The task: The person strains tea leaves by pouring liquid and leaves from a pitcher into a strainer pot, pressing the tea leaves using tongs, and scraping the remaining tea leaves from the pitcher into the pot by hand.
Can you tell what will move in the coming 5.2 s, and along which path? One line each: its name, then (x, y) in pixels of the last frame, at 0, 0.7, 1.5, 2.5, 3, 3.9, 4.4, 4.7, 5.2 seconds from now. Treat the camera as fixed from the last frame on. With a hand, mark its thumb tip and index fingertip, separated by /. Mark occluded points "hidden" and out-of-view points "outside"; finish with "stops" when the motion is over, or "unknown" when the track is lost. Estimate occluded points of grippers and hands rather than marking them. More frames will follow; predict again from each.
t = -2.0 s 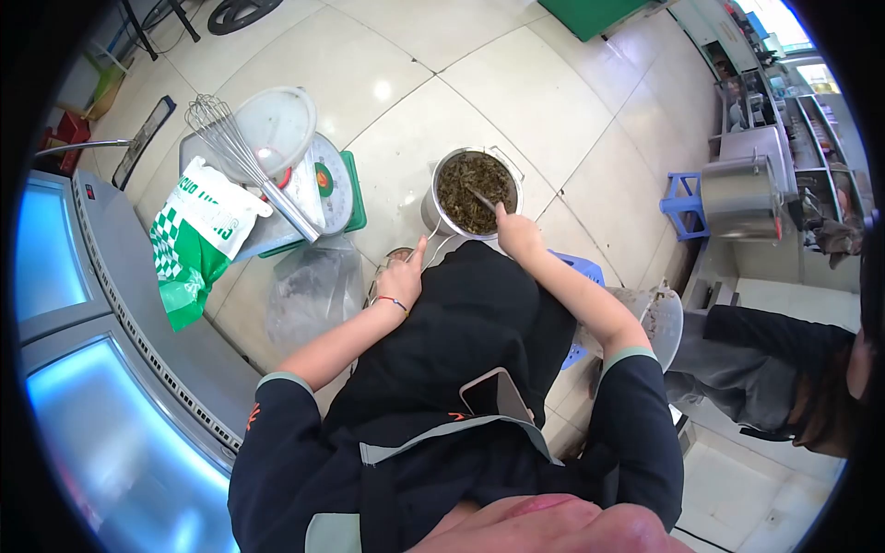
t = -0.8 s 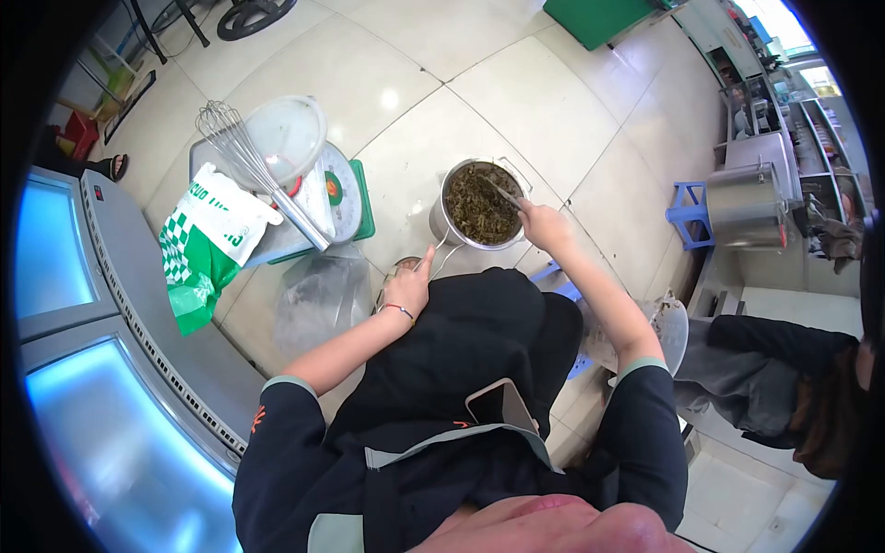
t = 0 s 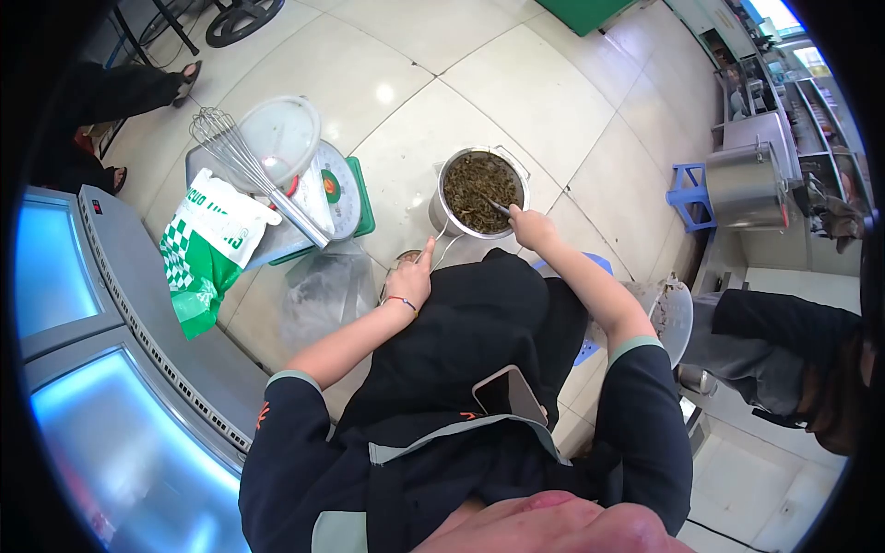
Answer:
metal tongs: (501, 209) (498, 194) (511, 206) (520, 210) (685, 330) (659, 341) stops
clear plastic bag: (329, 297) (329, 297) (329, 297) (329, 297) (329, 297) (329, 297) (327, 306) (320, 302) (297, 309)
left hand: (418, 274)/(431, 240) (425, 267)/(431, 239) (425, 271)/(433, 239) (428, 275)/(426, 234) (403, 308)/(401, 274) (295, 376)/(273, 367) (305, 358)/(302, 328) (291, 355)/(289, 319) (294, 328)/(273, 310)
right hand: (511, 220)/(518, 216) (508, 209)/(517, 206) (530, 224)/(538, 220) (537, 233)/(546, 229) (685, 367)/(689, 363) (434, 414)/(417, 370) (351, 379)/(345, 355) (347, 314)/(345, 300) (367, 300)/(368, 277)

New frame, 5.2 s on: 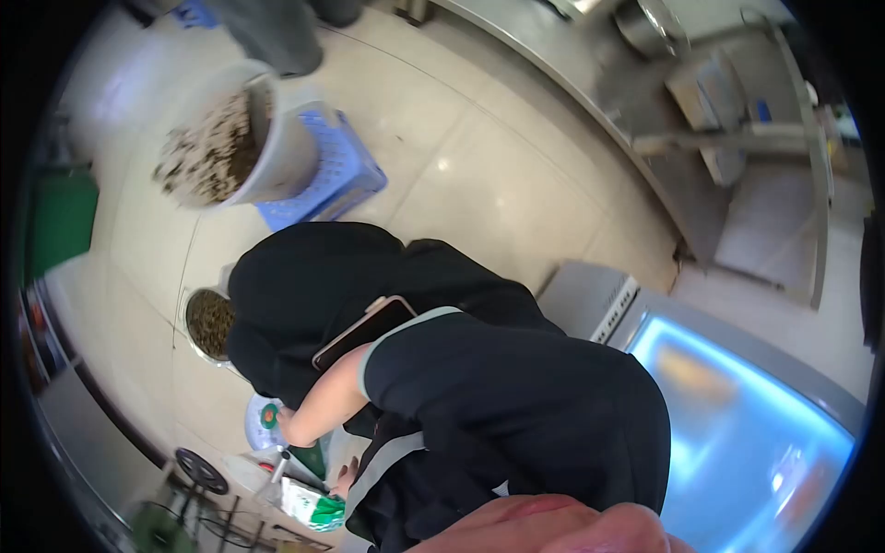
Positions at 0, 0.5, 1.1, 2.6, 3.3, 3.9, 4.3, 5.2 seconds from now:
clear plastic bag: (351, 443) (362, 453) (357, 462) (332, 432) (339, 420) (339, 428) (349, 419) (340, 429)
left hand: (354, 460)/(347, 469) (342, 469)/(332, 463) (362, 507)/(335, 497) (350, 462)/(328, 473) (362, 416)/(366, 421) (330, 441)/(333, 450) (338, 447)/(330, 451) (373, 458)/(336, 470)
right hand: (307, 438)/(295, 430) (262, 421)/(263, 382) (266, 406)/(279, 360) (298, 416)/(287, 420) (248, 385)/(262, 360) (248, 380)/(257, 359) (308, 453)/(277, 452) (292, 426)/(287, 418)

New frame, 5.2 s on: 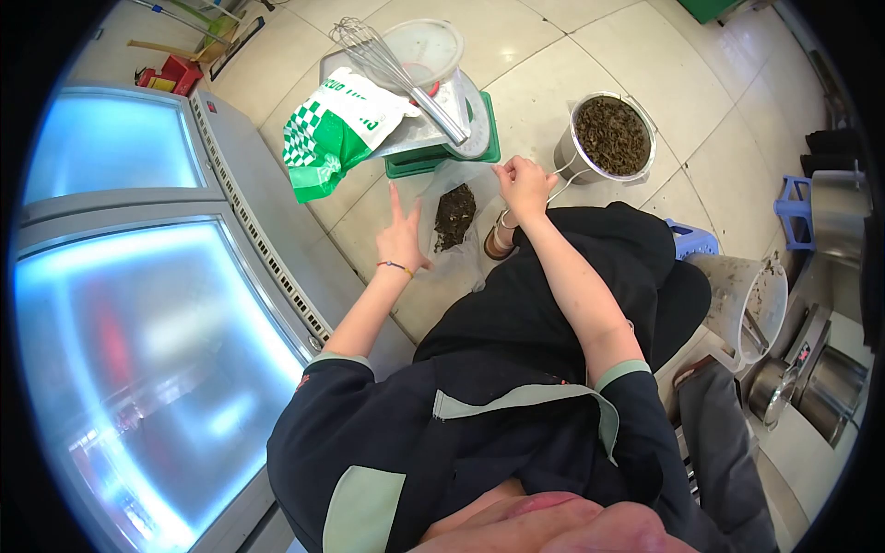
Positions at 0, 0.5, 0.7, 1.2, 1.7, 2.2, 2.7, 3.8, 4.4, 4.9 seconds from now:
clear plastic bag: (454, 218) (449, 230) (450, 224) (417, 214) (428, 210) (433, 219) (424, 219) (459, 204) stops
left hand: (424, 263)/(415, 201) (443, 269)/(408, 193) (450, 260)/(409, 183) (421, 250)/(361, 203) (409, 211)/(413, 187) (395, 208)/(403, 205) (395, 241)/(387, 195) (417, 260)/(390, 214) (399, 225)/(376, 211) (405, 224)/(382, 208)
right hand: (495, 172)/(507, 172) (569, 151)/(588, 188) (478, 186)/(486, 169) (458, 219)/(471, 216) (468, 200)/(471, 196) (463, 210)/(479, 189) (449, 258)/(433, 232) (507, 142)/(504, 147) (519, 162)/(488, 141) (566, 157)/(598, 191)

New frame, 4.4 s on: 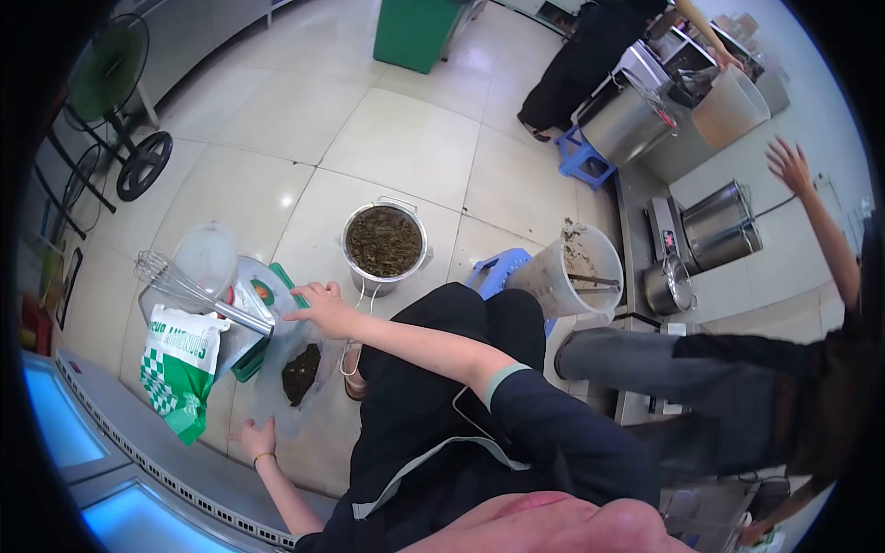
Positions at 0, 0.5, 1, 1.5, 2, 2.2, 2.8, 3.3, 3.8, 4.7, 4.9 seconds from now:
metal mesh strainer with wire handle: (384, 241) (384, 242) (381, 242) (383, 240) (351, 269) (340, 340) (340, 401) (326, 348) (305, 360) (299, 369) (318, 378)
clear plastic bag: (299, 373) (301, 376) (302, 387) (297, 384) (294, 385) (286, 399) (282, 384) (285, 385) (293, 390) (279, 385) (299, 374)
left hand: (271, 421)/(248, 419) (274, 418)/(249, 415) (282, 422)/(254, 411) (280, 422)/(251, 409) (282, 428)/(263, 410) (280, 435)/(267, 423) (277, 426)/(242, 389) (284, 424)/(240, 387) (277, 420)/(232, 385) (255, 410)/(234, 389) (256, 407)/(234, 392)
right hand: (320, 320)/(289, 320) (353, 290)/(396, 296) (352, 289)/(356, 297) (361, 291)/(365, 293) (398, 351)/(401, 341) (413, 404)/(411, 390) (381, 424)/(382, 413) (335, 380)/(345, 380) (330, 391)/(321, 366) (324, 404)/(314, 408) (351, 408)/(327, 415)

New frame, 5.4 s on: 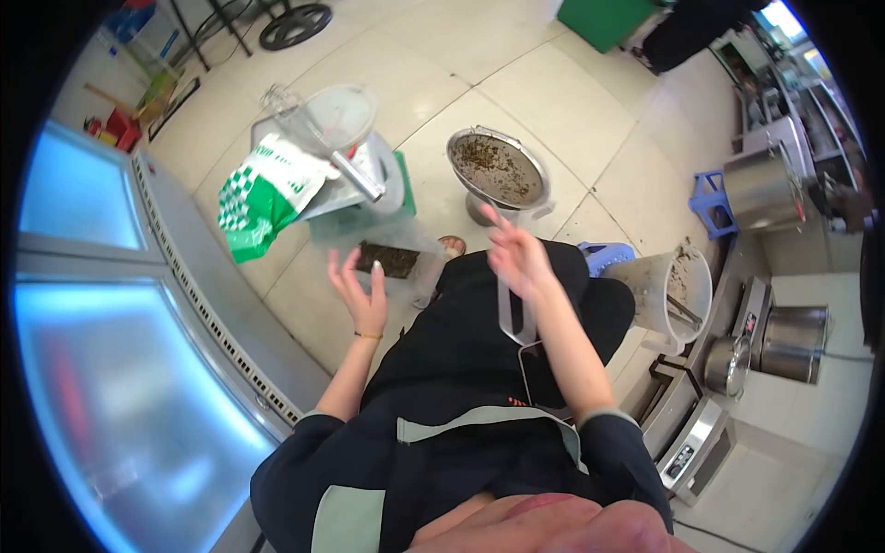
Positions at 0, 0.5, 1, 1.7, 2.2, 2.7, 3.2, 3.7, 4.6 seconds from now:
metal tongs: (683, 311) (683, 311) (683, 311) (680, 332) (662, 317) (620, 209) (589, 140) (551, 145) (539, 158)
metal mesh strainer with wire handle: (496, 169) (517, 176) (507, 172) stops
large clear plastic pitcher with tea leaves: (665, 294) (665, 294) (665, 294) (666, 301) (665, 298) (642, 215) (573, 148) (568, 141) (562, 141)
left hand: (376, 267)/(350, 251) (422, 241)/(418, 238) (446, 260)/(409, 223) (677, 335)/(693, 326) (660, 312)/(665, 307) (608, 202)/(615, 187) (577, 148)/(577, 134) (527, 157)/(526, 149) (520, 160)/(523, 156)
right hand: (513, 235)/(487, 209) (475, 206)/(470, 212) (704, 349)/(706, 343) (648, 335)/(643, 342) (646, 332)/(640, 338) (665, 245)/(676, 248) (604, 175)/(637, 169) (593, 158)/(614, 148) (575, 172)/(577, 169)

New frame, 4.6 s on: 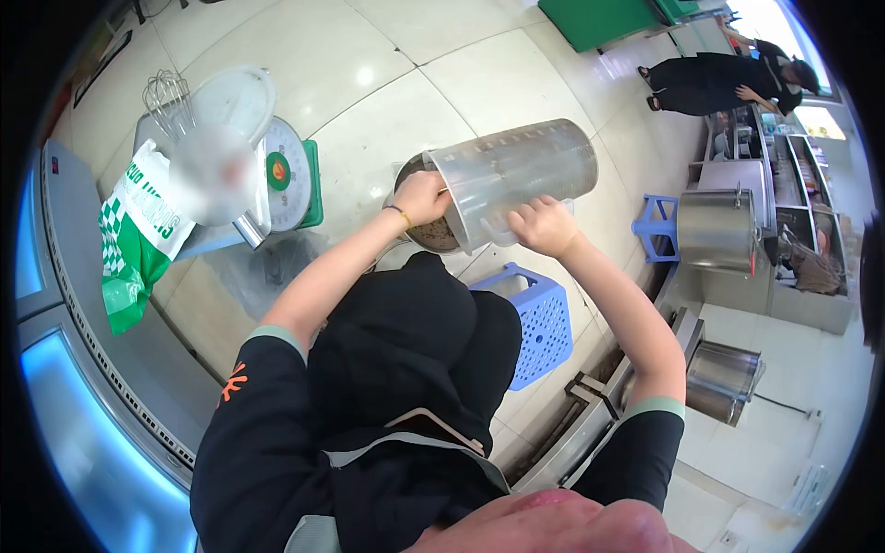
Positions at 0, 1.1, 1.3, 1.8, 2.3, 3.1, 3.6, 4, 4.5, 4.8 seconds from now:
metal tongs: (477, 191) (480, 193) (496, 179) (480, 192) (501, 179) (497, 185) (468, 202) (505, 200) (467, 212) (448, 210)
left hand: (451, 194)/(456, 186) (467, 193)/(474, 177) (476, 182)/(482, 171) (472, 196)/(476, 189) (481, 185)/(477, 180) (479, 190)/(472, 186) (445, 205)/(442, 198) (488, 208)/(489, 210) (451, 217)/(450, 222) (423, 216)/(423, 222)
right hand: (519, 226)/(524, 224) (507, 234)/(514, 235) (507, 235)/(514, 235) (499, 234)/(506, 235) (500, 236)/(507, 236) (499, 240)/(505, 240) (499, 239)/(503, 238) (500, 238)/(505, 239) (501, 244)/(502, 242) (510, 230)/(509, 228)

